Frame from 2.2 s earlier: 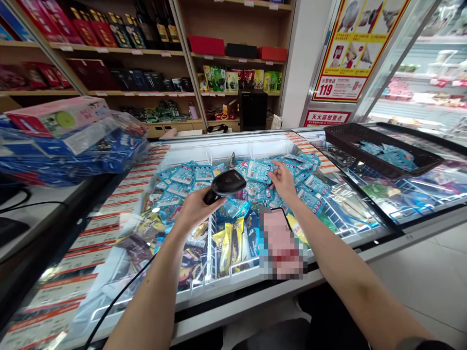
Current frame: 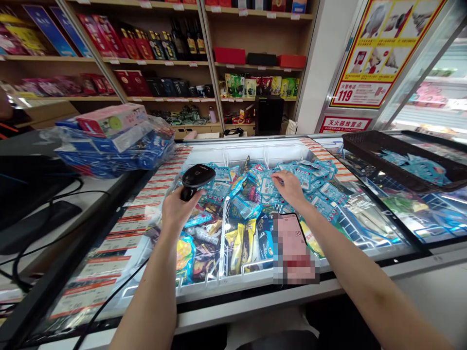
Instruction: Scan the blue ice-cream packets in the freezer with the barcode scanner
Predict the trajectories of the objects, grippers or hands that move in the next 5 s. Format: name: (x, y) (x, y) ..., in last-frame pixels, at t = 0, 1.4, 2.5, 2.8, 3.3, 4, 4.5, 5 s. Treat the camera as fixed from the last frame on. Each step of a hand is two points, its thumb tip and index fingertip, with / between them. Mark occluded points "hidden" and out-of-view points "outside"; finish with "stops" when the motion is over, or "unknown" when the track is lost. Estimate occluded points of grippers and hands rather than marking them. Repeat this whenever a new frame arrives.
black barcode scanner: (196, 178) (202, 182) (252, 188) (252, 188) (223, 178) (201, 174) (200, 176) (227, 180)
blue ice-cream packet: hidden (238, 186) (276, 177) (277, 177) (277, 180) hidden hidden hidden
blue ice-cream packet: hidden hidden hidden hidden hidden hidden (227, 188) (272, 178)
left hand: (203, 192)/(194, 195) (204, 197)/(199, 198) (250, 201)/(243, 201) (250, 202)/(243, 202) (227, 193)/(219, 193) (207, 189)/(200, 193) (206, 189)/(200, 194) (229, 195)/(222, 195)
right hand: (274, 178)/(269, 177) (236, 189)/(244, 181) (285, 175)/(286, 178) (286, 175)/(287, 178) (285, 178)/(291, 169) (245, 186)/(243, 187) (221, 197)/(232, 183) (275, 180)/(284, 163)

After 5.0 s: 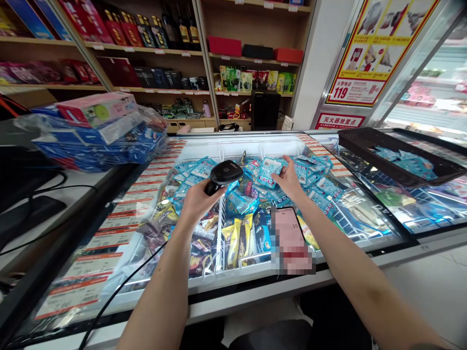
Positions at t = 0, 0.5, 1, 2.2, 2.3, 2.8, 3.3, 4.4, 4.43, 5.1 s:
black barcode scanner: (224, 174) (243, 183) (245, 184) (213, 171) (208, 171) (174, 174) (150, 175) (146, 176) (147, 176) (183, 176)
left hand: (227, 189)/(219, 190) (241, 197)/(233, 197) (244, 198)/(236, 198) (216, 186)/(208, 189) (214, 185)/(206, 189) (179, 189)/(173, 195) (159, 189)/(155, 197) (157, 189)/(156, 197) (158, 189)/(157, 198) (186, 191)/(180, 197)
right hand: (273, 174)/(282, 157) (280, 172)/(278, 164) (277, 174)/(275, 167) (282, 172)/(282, 169) (281, 172)/(280, 169) (240, 172)/(236, 168) (190, 166)/(197, 157) (175, 204)/(171, 191) (177, 205)/(172, 191) (231, 186)/(228, 179)

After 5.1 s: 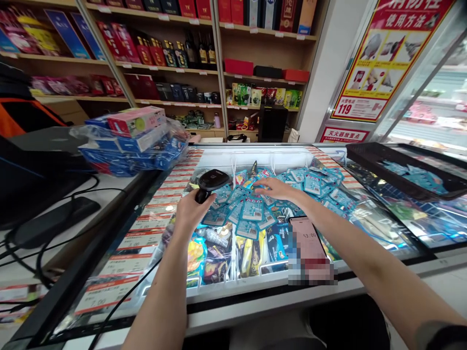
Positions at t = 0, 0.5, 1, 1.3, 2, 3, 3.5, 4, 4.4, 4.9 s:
black barcode scanner: (212, 182) (230, 186) (264, 186) (266, 188) (253, 183) (241, 181) (240, 181) (244, 181) (253, 189) (256, 189)
blue ice-cream packet: (252, 209) (265, 198) (291, 179) (291, 177) (304, 173) stops
blue ice-cream packet: hidden (264, 215) (264, 215) (264, 215) (264, 215) (264, 215) (265, 216) (273, 191) (280, 179) (278, 180)
left hand: (215, 195)/(207, 201) (232, 200)/(223, 200) (265, 199)/(255, 199) (266, 200)/(257, 200) (255, 196)/(245, 194) (243, 194)/(233, 194) (240, 195)/(231, 193) (245, 194)/(235, 195) (253, 202)/(244, 200) (256, 202)/(246, 202)
right hand: (255, 192)/(250, 186) (268, 188)/(274, 189) (299, 178)/(303, 180) (299, 178)/(303, 179) (312, 173)/(317, 170) (310, 174)/(310, 174) (269, 222)/(261, 199) (283, 186)/(286, 187) (291, 180)/(295, 181) (290, 181)/(294, 182)

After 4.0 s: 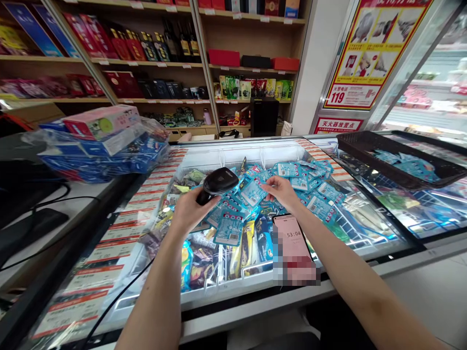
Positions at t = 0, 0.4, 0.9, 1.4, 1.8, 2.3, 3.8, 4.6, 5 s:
black barcode scanner: (219, 183) (231, 190) (234, 191) (224, 184) (221, 184) (207, 181) (228, 188) (227, 187) (218, 182)
blue ice-cream packet: (253, 192) (261, 177) (258, 180) (273, 175) (259, 177) (259, 177) hidden hidden hidden
blue ice-cream packet: (229, 229) (229, 229) (229, 229) (229, 229) (229, 229) (229, 229) (256, 179) (260, 175) (267, 176)
left hand: (220, 198)/(211, 199) (229, 205)/(222, 203) (232, 205)/(224, 205) (224, 200)/(216, 199) (221, 199)/(213, 198) (208, 196)/(201, 198) (227, 204)/(218, 203) (226, 202)/(218, 201) (219, 198)/(211, 200)
right hand: (261, 186)/(267, 187) (270, 179)/(277, 180) (269, 181)/(275, 181) (279, 176)/(287, 170) (279, 177)/(285, 171) (244, 203)/(246, 204) (264, 181)/(272, 181) (270, 177)/(276, 174) (276, 176)/(279, 173)

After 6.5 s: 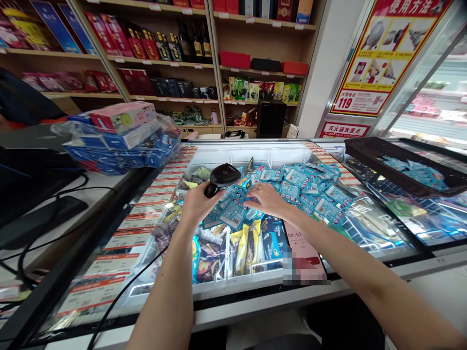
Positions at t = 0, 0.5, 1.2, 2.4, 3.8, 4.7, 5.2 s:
black barcode scanner: (223, 177) (227, 177) (249, 188) (240, 180) (225, 176) (248, 185) (254, 189)
blue ice-cream packet: (233, 214) (255, 191) (279, 175) (290, 171) (286, 174) hidden hidden
blue ice-cream packet: hidden (234, 203) hidden hidden (234, 203) (279, 178) (281, 176)
left hand: (225, 191)/(216, 191) (229, 192)/(221, 192) (248, 202)/(239, 202) (241, 195)/(232, 195) (228, 190)/(219, 191) (248, 198)/(238, 198) (252, 202)/(243, 202)
right hand: (244, 205)/(248, 199) (255, 193)/(263, 189) (286, 176)/(287, 178) (291, 175)/(291, 173) (235, 208)/(246, 197) (288, 175)/(292, 177) (290, 175)/(293, 177)

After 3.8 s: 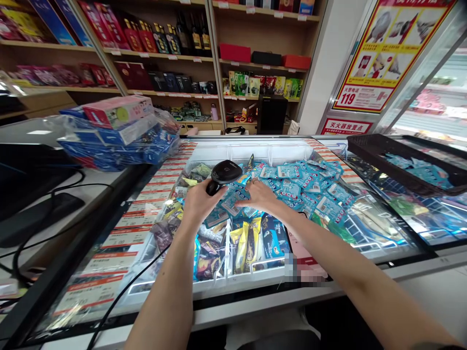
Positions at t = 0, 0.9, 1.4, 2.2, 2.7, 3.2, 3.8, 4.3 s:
black barcode scanner: (225, 173) (248, 183) (255, 187) (251, 184) (242, 178) (236, 176) (212, 170) (215, 170)
blue ice-cream packet: (233, 201) (280, 176) (281, 174) (287, 171) (303, 164) (298, 165) stops
blue ice-cream packet: hidden hidden hidden hidden hidden hidden (232, 192) (243, 189)
left hand: (227, 187)/(219, 189) (248, 196)/(238, 195) (253, 200)/(243, 200) (250, 199)/(241, 197) (244, 193)/(234, 193) (237, 191)/(227, 192) (216, 185)/(210, 186) (219, 185)/(212, 189)
right hand: (235, 205)/(247, 195) (290, 173)/(293, 175) (291, 172)/(295, 174) (297, 170)/(301, 167) (310, 166)/(317, 161) (301, 171)/(305, 167) (252, 183)/(250, 180) (242, 189)/(246, 179)

